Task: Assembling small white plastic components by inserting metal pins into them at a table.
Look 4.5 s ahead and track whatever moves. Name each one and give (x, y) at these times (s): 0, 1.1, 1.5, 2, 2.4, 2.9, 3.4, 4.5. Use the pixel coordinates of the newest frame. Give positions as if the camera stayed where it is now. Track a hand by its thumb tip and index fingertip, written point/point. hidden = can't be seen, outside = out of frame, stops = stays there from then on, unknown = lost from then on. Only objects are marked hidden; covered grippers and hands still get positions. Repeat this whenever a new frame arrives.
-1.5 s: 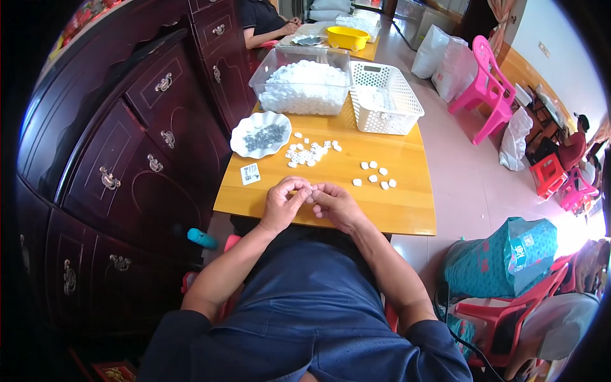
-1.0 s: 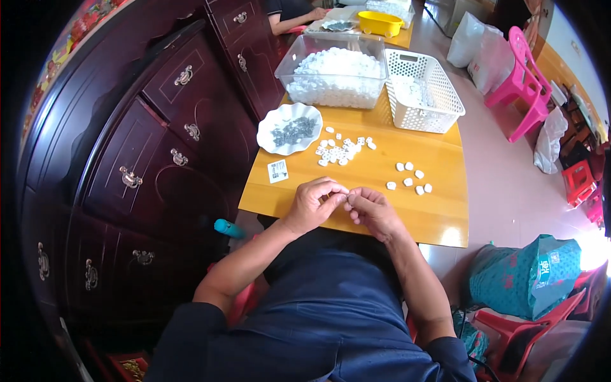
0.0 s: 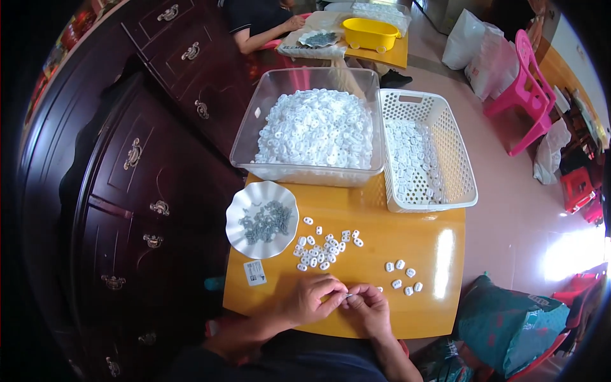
white oval plastic shell: (325, 265) (325, 265) (325, 265) (325, 265) (325, 265) (327, 265) (332, 276) (362, 302)
small white plastic insert: (347, 297) (355, 296) (353, 295) (353, 297) (357, 295) (356, 295) (355, 296) (368, 289)
left hand: (344, 294)/(343, 292) (349, 293)/(348, 293) (348, 293)/(347, 292) (349, 295)/(349, 294) (327, 280)/(331, 271) (323, 269)/(324, 262) (330, 279)/(328, 276) (359, 304)/(359, 299)
right hand: (350, 296)/(350, 293) (358, 298)/(359, 293) (357, 298)/(357, 293) (355, 299)/(355, 297) (361, 298)/(361, 294) (360, 297)/(361, 293) (359, 298)/(359, 295) (370, 289)/(371, 286)

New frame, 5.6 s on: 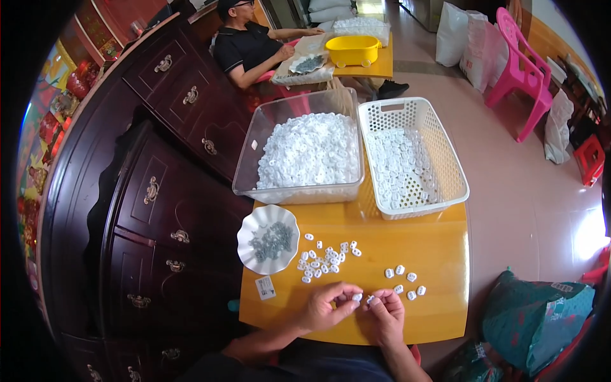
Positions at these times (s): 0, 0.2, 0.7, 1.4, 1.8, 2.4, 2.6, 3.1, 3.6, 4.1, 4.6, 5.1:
small white plastic insert: (370, 299) (367, 300) (361, 301) (362, 300) (363, 299) (362, 300) (362, 298) (360, 301) (358, 303) (357, 305) (355, 307) hidden
left hand: (358, 304)/(361, 294) (355, 296)/(356, 285) (355, 299)/(357, 287) (356, 298)/(359, 287) (356, 298)/(358, 288) (352, 298)/(355, 286) (350, 296)/(353, 284) (352, 301)/(358, 290) (352, 304)/(359, 292) (361, 311)/(367, 290) stops
right hand: (376, 299)/(377, 294) (372, 300)/(372, 296) (366, 301)/(365, 298) (366, 300)/(364, 296) (367, 300)/(366, 296) (368, 298)/(366, 296) (368, 298)/(366, 294) (366, 302)/(364, 297) (363, 302)/(362, 295) (363, 301)/(356, 299) (366, 300)/(356, 302) (367, 302)/(359, 305)

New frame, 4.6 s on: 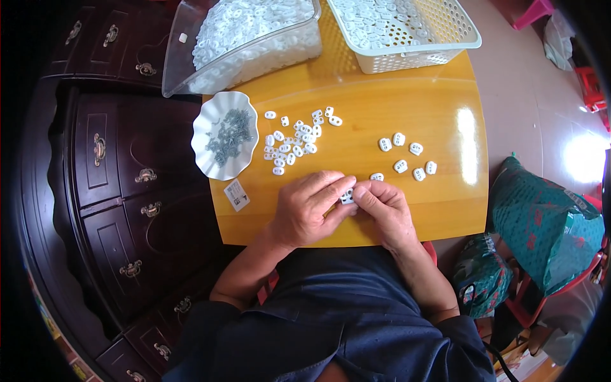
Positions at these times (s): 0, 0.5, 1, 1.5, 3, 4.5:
white oval plastic shell: (347, 196) (350, 197) (360, 191) hidden (391, 170) (391, 170)
left hand: (352, 203)/(351, 180) (354, 202)/(356, 182) (330, 193)/(324, 166) (239, 150)/(232, 137) (241, 142)/(240, 140) (241, 145)/(240, 140)
right hand: (360, 189)/(348, 194) (362, 192)/(352, 197) (370, 187)/(363, 190) (402, 168)/(406, 170) (310, 182)/(298, 154) (317, 201)/(310, 174)

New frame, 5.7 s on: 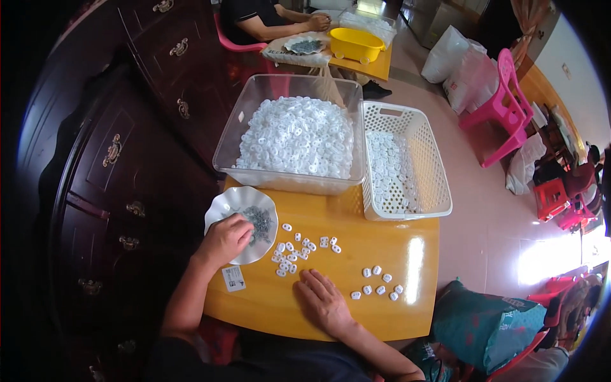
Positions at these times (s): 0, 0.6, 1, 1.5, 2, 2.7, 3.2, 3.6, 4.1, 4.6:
pinch of small metal springs: hidden (290, 248) (300, 267) (291, 251) (312, 264) (307, 270) stops
left hand: (250, 233)/(250, 230) (287, 259)/(287, 254) (293, 276)/(292, 274) (287, 257)/(286, 256) (301, 273)/(304, 268) (289, 260)/(292, 257) (307, 274)/(308, 271) (306, 270)/(311, 267) (301, 261)/(309, 253) (302, 289)/(312, 278)
right hand: (306, 299)/(301, 284) (314, 294)/(310, 282) (312, 297)/(311, 286) (319, 289)/(318, 277) (323, 293)/(322, 279) (322, 292)/(321, 279) (326, 295)/(323, 283) (327, 295)/(324, 283) (326, 295)/(323, 282) (315, 297)/(312, 291)

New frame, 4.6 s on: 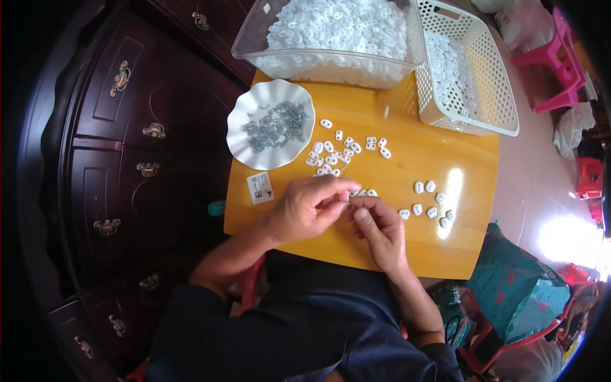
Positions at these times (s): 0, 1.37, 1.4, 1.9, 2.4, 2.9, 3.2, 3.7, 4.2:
left hand: (342, 202)/(356, 186) (327, 253)/(324, 251) (328, 252)/(324, 250) (279, 171)/(278, 171) (313, 212)/(318, 201) (333, 244)/(332, 240) (314, 217)/(312, 216) (310, 210)/(309, 207) (312, 212)/(312, 209)
right hand: (358, 212)/(353, 206) (336, 251)/(335, 251) (336, 250)/(336, 250) (346, 241)/(345, 242) (349, 240)/(346, 243) (347, 239)/(343, 243) (373, 187)/(376, 182) (379, 124)/(381, 119) (377, 140)/(377, 136)

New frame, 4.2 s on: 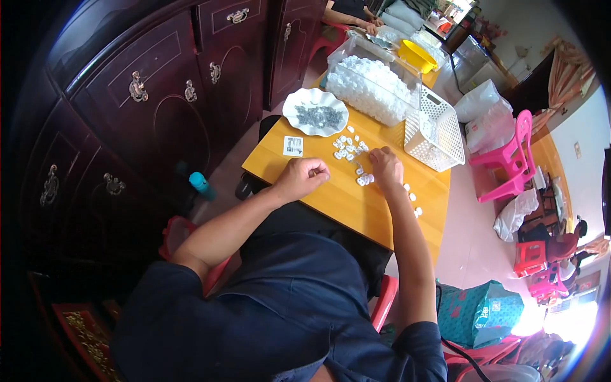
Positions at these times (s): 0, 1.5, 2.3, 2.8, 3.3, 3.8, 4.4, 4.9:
small white plastic insert: hidden (343, 204) (342, 195) (339, 197) (341, 200) (337, 195) (335, 192) (338, 196)
left hand: (327, 176)/(325, 176) (342, 202)/(343, 204) (341, 195)/(342, 195) (337, 196)/(336, 196) (336, 200)/(338, 197) (333, 193)/(331, 192) stops
right hand: (372, 156)/(372, 155) (350, 194)/(340, 197) (348, 196)/(344, 194) (345, 196)/(339, 200) (343, 201)/(340, 205) (343, 193)/(339, 196) (339, 194)/(336, 194) (345, 193)/(343, 192)

